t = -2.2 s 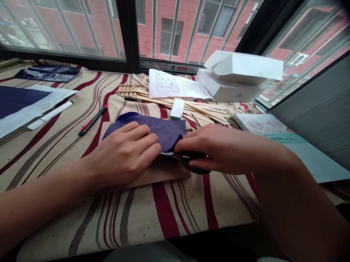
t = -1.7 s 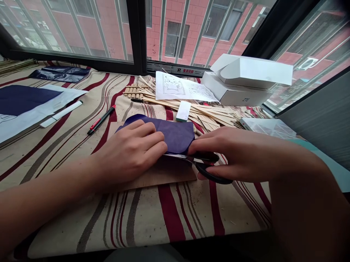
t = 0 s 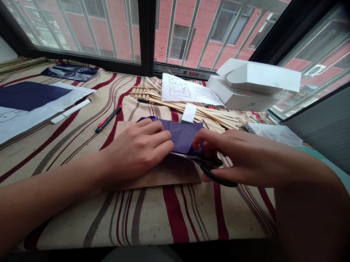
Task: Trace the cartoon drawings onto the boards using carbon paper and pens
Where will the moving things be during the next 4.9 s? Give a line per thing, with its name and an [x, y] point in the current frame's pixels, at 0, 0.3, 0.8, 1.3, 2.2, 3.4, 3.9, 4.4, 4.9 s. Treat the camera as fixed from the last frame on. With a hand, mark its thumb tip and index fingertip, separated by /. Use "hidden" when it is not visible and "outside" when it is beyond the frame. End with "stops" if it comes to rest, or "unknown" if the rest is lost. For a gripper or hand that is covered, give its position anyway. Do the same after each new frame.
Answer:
black-handled scissors: [202, 163] [202, 167] [198, 171] [197, 168] [201, 165] [202, 168] [202, 169] [195, 167] [204, 163]
dark blue carbon paper: [174, 136] [176, 139] [177, 140] [178, 138] [179, 139] [183, 142] stops
left hand: [169, 147]/[162, 150] [171, 150]/[163, 156] [172, 153]/[163, 158] [172, 152]/[164, 157] [169, 149]/[167, 150] [171, 151]/[170, 151] [172, 149]/[167, 154] [171, 151]/[167, 156] [165, 143]/[164, 144]
right hand: [205, 172]/[202, 158] [206, 174]/[186, 143] [199, 180]/[175, 141] [201, 175]/[183, 158] [200, 175]/[183, 152] [202, 179]/[184, 154] [199, 182]/[180, 153] [196, 178]/[179, 158] [202, 173]/[189, 151]

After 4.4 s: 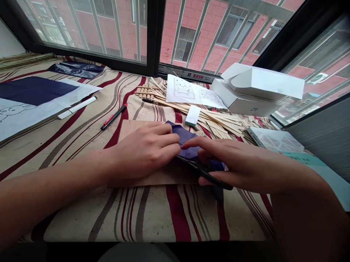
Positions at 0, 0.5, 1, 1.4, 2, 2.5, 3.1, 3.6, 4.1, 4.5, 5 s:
black-handled scissors: [199, 168] [208, 165] [204, 169] [206, 166] [208, 168] [200, 169] [201, 165] [198, 169] [195, 169] [202, 163] [196, 168]
left hand: [176, 151]/[171, 155] [170, 143]/[169, 144] [175, 147]/[170, 152] [174, 145]/[173, 147] [174, 143]/[171, 147] [172, 149]/[170, 152] [174, 146]/[175, 149] [172, 147]/[170, 153] [172, 151]/[168, 156] [167, 140]/[171, 145] [171, 146]/[169, 153]
right hand: [200, 178]/[184, 158] [206, 174]/[193, 152] [198, 182]/[187, 157] [206, 174]/[191, 156] [201, 181]/[186, 155] [195, 183]/[182, 157] [197, 178]/[194, 161] [196, 182]/[189, 162] [193, 175]/[184, 161] [199, 173]/[194, 157] [194, 175]/[185, 159]

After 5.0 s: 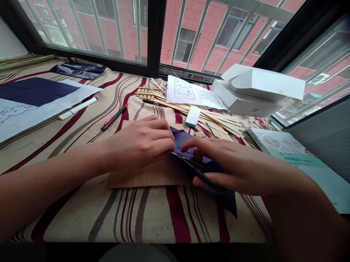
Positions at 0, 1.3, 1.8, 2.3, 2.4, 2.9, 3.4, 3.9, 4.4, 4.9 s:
black-handled scissors: [196, 169] [192, 169] [202, 169] [233, 141] [237, 138] stops
dark blue carbon paper: [183, 149] [185, 152] [190, 155] [205, 107] [193, 109] [167, 116] [178, 116] [195, 121] [160, 146] [162, 147]
dark blue carbon paper: hidden hidden hidden hidden hidden hidden hidden [143, 101] [137, 104] [137, 104]
left hand: [171, 147]/[169, 154] [175, 152]/[172, 157] [172, 147]/[171, 151] [153, 91]/[151, 90] [151, 88]/[148, 87] [148, 89]/[142, 87] [142, 97]/[139, 96] [127, 79]/[116, 83] [123, 88]/[118, 80] [166, 169]/[173, 145]
right hand: [194, 176]/[185, 160] [190, 177]/[186, 162] [201, 178]/[192, 161] unknown

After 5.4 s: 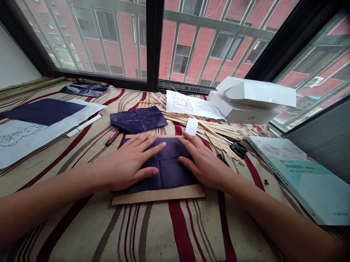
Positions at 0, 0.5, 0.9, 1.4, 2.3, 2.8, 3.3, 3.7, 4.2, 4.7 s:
dark blue carbon paper: [162, 162] [147, 195] stops
white sheet with Pikachu and Charmander drawings: [194, 105] [194, 105] [191, 105] [208, 69] [156, 107] [166, 129] [160, 132] [163, 131] [157, 135] [156, 140]
left hand: [160, 173]/[165, 148] [164, 174]/[173, 146] [171, 187]/[179, 159] [174, 177]/[176, 137] [127, 118]/[147, 92] [127, 145]/[132, 134] [125, 144]/[129, 126] [127, 144]/[132, 125] [127, 137]/[130, 126] [128, 147]/[134, 133]
right hand: [178, 158]/[176, 140] [186, 128]/[184, 119] [179, 113]/[178, 107] [205, 72]/[197, 85] [196, 101]/[182, 110] [183, 131]/[182, 129] [182, 136]/[181, 135] [185, 132]/[182, 132] [181, 135]/[179, 136] [182, 146]/[183, 133]

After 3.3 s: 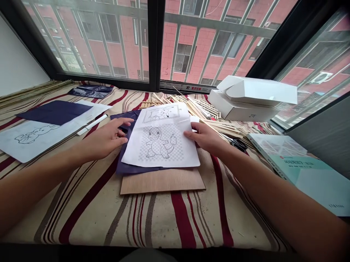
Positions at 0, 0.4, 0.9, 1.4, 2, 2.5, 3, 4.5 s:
white sheet with Pikachu and Charmander drawings: [163, 129] [166, 128] [160, 132] [159, 137] [159, 139] [158, 140] [158, 139] [179, 164]
left hand: [131, 141]/[133, 125] [132, 141]/[136, 123] [132, 134]/[134, 124] [134, 143]/[138, 130] [132, 146]/[138, 137] [133, 148]/[139, 140] [131, 151]/[140, 142] unknown
right hand: [183, 134]/[182, 132] [186, 130]/[184, 129] [183, 133]/[181, 134] [184, 142]/[185, 131] [187, 149]/[186, 136] [186, 147]/[185, 135] [180, 126]/[185, 117] [168, 116]/[165, 121]

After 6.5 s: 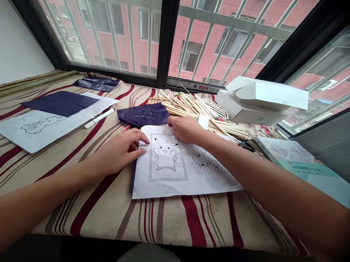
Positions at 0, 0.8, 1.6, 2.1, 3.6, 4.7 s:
dark blue carbon paper: [133, 178] [133, 178] [133, 178] [133, 178] [167, 191] hidden
white sheet with Pikachu and Charmander drawings: [186, 160] [187, 160] [187, 160] [197, 150] [189, 149] [189, 159]
left hand: [148, 149]/[148, 146] [152, 161]/[156, 141] [137, 170]/[140, 143] [151, 194]/[156, 165] unknown
right hand: [174, 126]/[170, 127] [169, 172]/[161, 146] [172, 210]/[161, 162] [190, 150]/[191, 167] [189, 174]/[170, 164] [172, 195]/[165, 175]

